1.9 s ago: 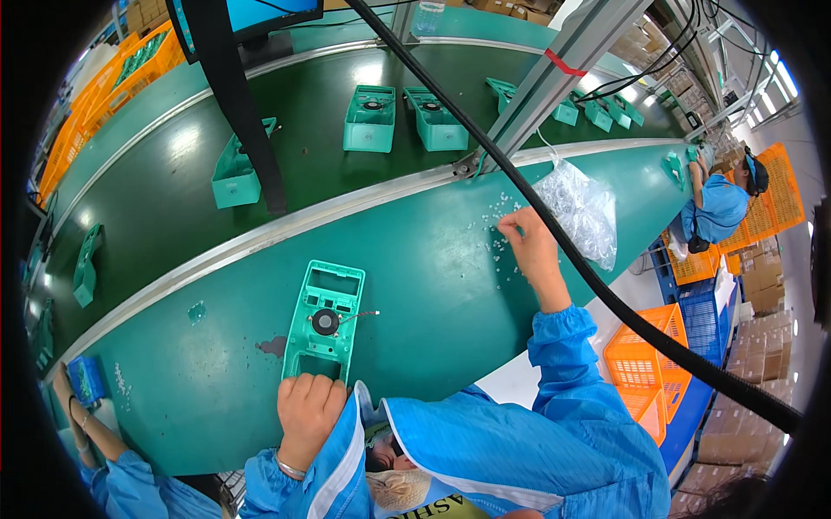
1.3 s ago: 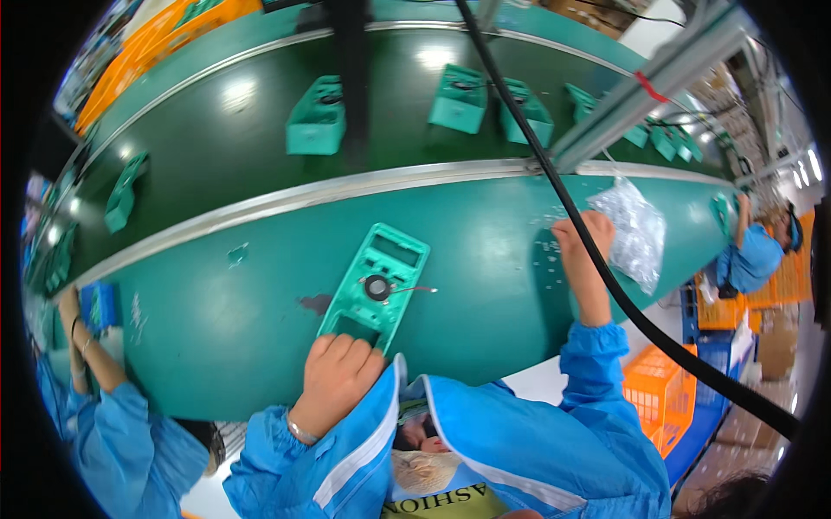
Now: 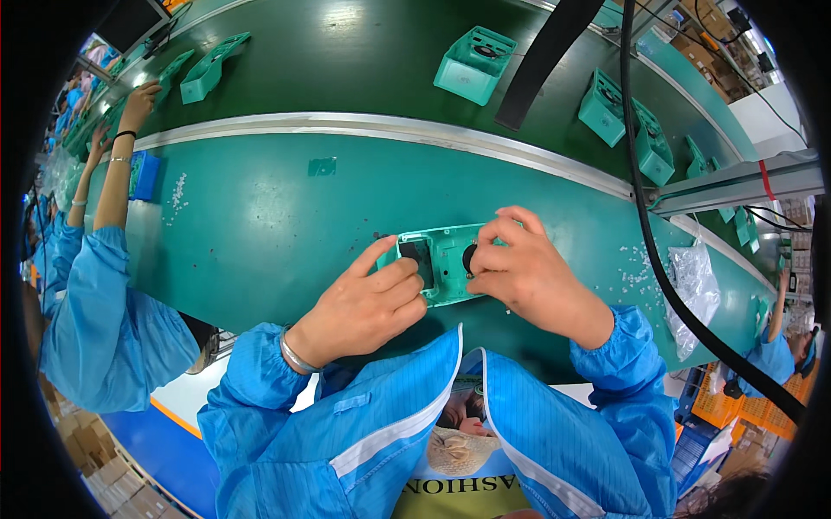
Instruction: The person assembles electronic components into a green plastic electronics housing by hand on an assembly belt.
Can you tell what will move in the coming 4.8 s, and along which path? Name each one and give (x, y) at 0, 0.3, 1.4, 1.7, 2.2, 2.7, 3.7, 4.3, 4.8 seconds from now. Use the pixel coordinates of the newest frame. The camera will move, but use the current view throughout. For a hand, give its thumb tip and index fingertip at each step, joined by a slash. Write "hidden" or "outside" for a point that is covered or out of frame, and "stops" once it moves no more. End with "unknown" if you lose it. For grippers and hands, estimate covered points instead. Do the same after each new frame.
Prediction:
green plastic housing with speaker: (448, 263) (444, 264) (359, 54) (417, 57) stops
green plastic housing with speaker: (212, 69) (212, 69) (212, 69) (212, 69) (205, 85) (397, 207) (444, 256) (458, 263) (455, 263)
left hand: (410, 311)/(408, 305) (411, 313)/(407, 306) (373, 82)/(367, 80) (313, 44)/(294, 29) (222, 93)/(211, 100) (387, 291)/(376, 285) (416, 343)/(420, 329) (443, 339)/(438, 339) (447, 341)/(440, 342)
right hand: (487, 291)/(480, 287) (476, 293)/(474, 286) (676, 206)/(685, 200) (687, 218)/(700, 223) (731, 352)/(734, 364) (639, 276)/(650, 269) (613, 271)/(617, 269) (484, 242)/(485, 238) (464, 226)/(466, 225)

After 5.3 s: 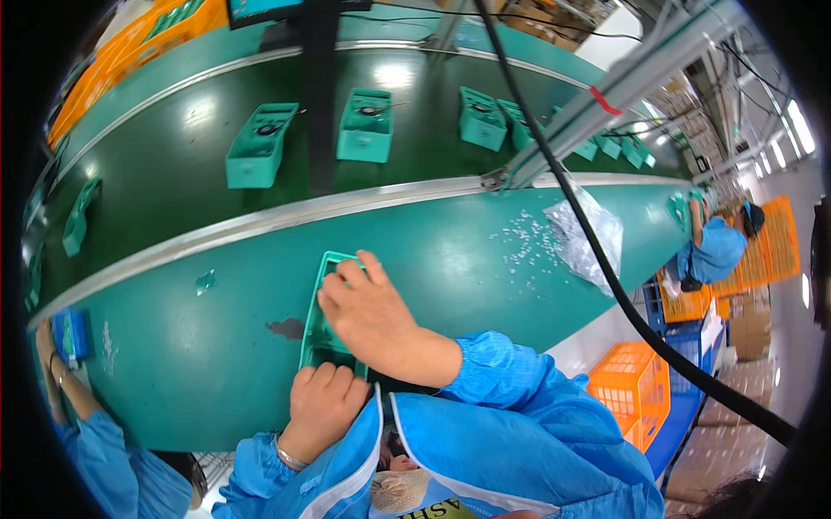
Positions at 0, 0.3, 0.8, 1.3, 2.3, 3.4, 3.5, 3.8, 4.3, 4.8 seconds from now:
green plastic housing with speaker: (335, 320) (337, 314) (321, 317) stops
left hand: (358, 391)/(352, 394) (347, 388)/(340, 389) (282, 382)/(283, 369) (275, 379)/(278, 363) (306, 370)/(298, 363) stops
right hand: (335, 309)/(336, 295) (399, 272)/(389, 250) (507, 245)/(509, 240) (506, 248)/(508, 243) (351, 337)/(348, 333) stops

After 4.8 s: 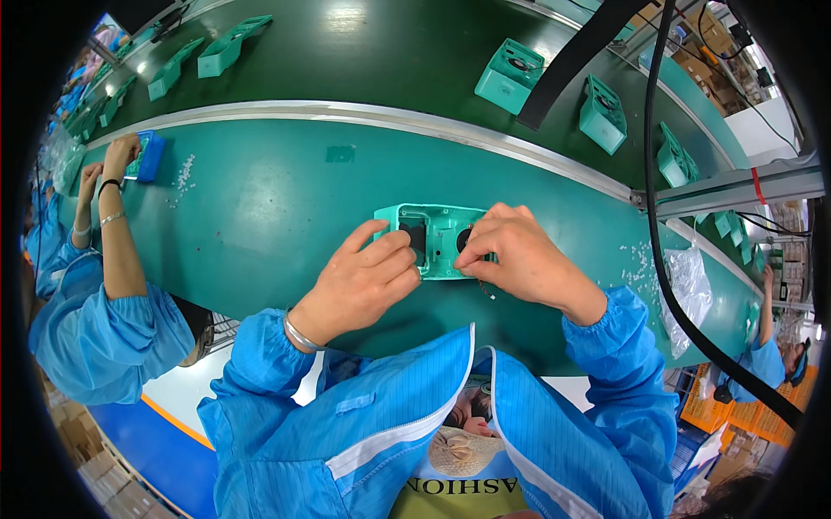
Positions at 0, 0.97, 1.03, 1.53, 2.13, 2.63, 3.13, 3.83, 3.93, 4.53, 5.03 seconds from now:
left hand: (405, 282)/(402, 279) (405, 282)/(403, 278) (405, 282)/(403, 278) (403, 283)/(401, 280) (404, 283)/(403, 278) (406, 283)/(405, 277) (407, 283)/(406, 278) (389, 278)/(388, 272) (389, 278)/(389, 270) (386, 280)/(388, 271) (393, 272)/(393, 268)
right hand: (469, 273)/(464, 271) (465, 271)/(463, 267) (465, 273)/(463, 268) (465, 272)/(462, 270) (466, 273)/(462, 270) (465, 274)/(462, 270) (478, 272)/(475, 267) (562, 249)/(564, 245) (561, 251)/(564, 246) (557, 250)/(561, 245) (547, 245)/(550, 238)

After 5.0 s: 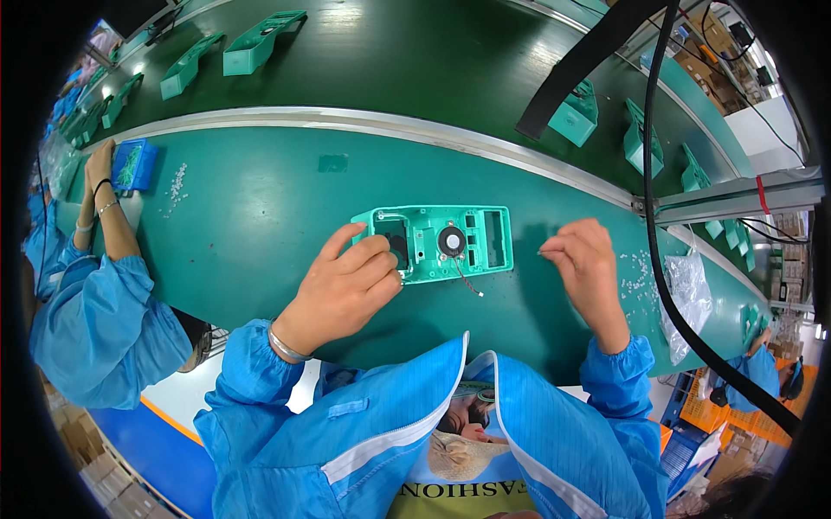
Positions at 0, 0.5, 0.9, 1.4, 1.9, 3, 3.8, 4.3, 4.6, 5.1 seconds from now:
green plastic housing with speaker: (435, 243) (433, 237) (435, 236) (435, 237) (423, 161) (530, 77) stops
green plastic housing with speaker: (260, 43) (260, 43) (260, 43) (260, 43) (260, 43) (272, 60) (462, 251) stops
left hand: (386, 285)/(386, 281) (386, 281)/(385, 277) (390, 280)/(388, 276) (389, 279)/(388, 276) (376, 200)/(371, 196) (265, 85)/(256, 83) (410, 315)/(406, 311) stops
right hand: (544, 255)/(548, 249) (457, 273)/(458, 266) (462, 279)/(458, 267) (456, 271)/(456, 267) (526, 281)/(529, 275) (560, 311)/(565, 306) (623, 255)/(627, 255) (626, 260)/(631, 258) (619, 266)/(623, 263) (619, 268)/(623, 266)

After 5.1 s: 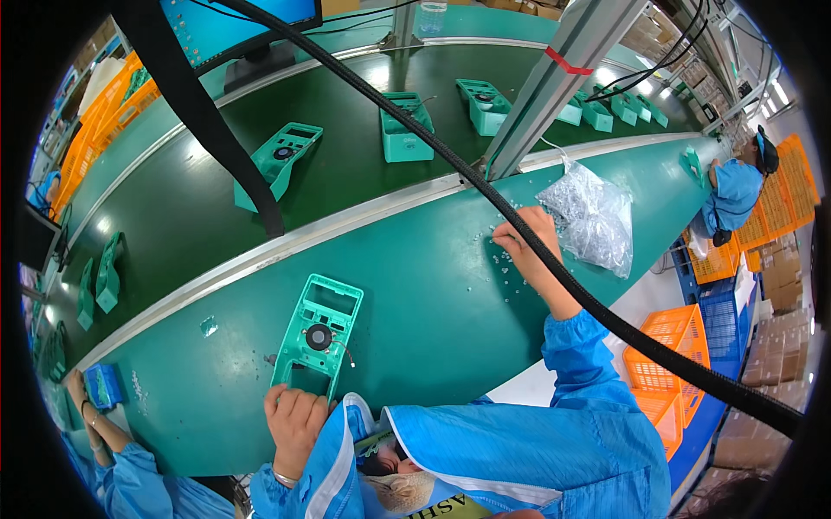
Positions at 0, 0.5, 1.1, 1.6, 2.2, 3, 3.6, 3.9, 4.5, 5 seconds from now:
green plastic housing with speaker: (318, 340) (324, 337) (337, 347) (335, 349) (339, 340) (324, 336) (324, 336) (325, 335) (335, 338) (331, 339)
left hand: (329, 404)/(322, 401) (334, 405)/(326, 401) (355, 405)/(353, 403) (356, 404)/(354, 405) (345, 404)/(344, 401) (326, 402)/(319, 403) (326, 404)/(319, 402) (327, 403)/(320, 401) (307, 397)/(301, 391) (298, 392)/(297, 388)
right hand: (497, 240)/(499, 235) (503, 238)/(504, 236) (342, 301)/(343, 297) (344, 307)/(337, 303) (368, 320)/(340, 304) (492, 228)/(495, 224) (497, 228)/(498, 223) (495, 228)/(496, 224) (431, 274)/(429, 270) (369, 342)/(364, 340)

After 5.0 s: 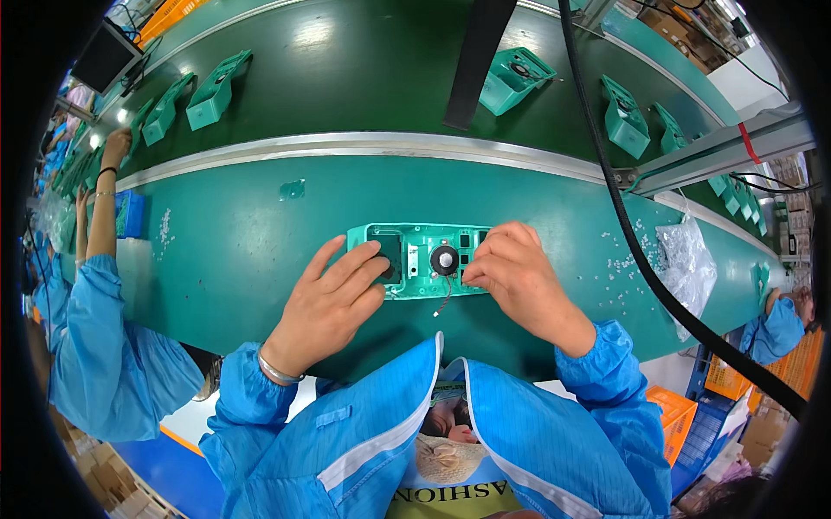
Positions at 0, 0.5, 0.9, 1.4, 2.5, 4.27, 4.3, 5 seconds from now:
green plastic housing with speaker: (426, 261) (406, 263) (398, 265) (393, 266) (374, 53) stops
green plastic housing with speaker: (216, 90) (216, 90) (216, 90) (216, 90) (216, 90) (456, 278) (451, 280) (441, 285)
left hand: (366, 301)/(369, 296) (369, 301)/(370, 298) (370, 302)/(369, 298) (369, 302)/(368, 298) (299, 68)/(285, 45) (402, 335)/(406, 327) (401, 337)/(407, 329) (411, 338)/(414, 333)
right hand: (470, 282)/(470, 278) (446, 290)/(444, 286) (448, 296)/(440, 286) (447, 286)/(440, 282) (592, 279)/(595, 275) (544, 257)/(546, 251) (523, 257)/(523, 252) (472, 242)/(474, 241)

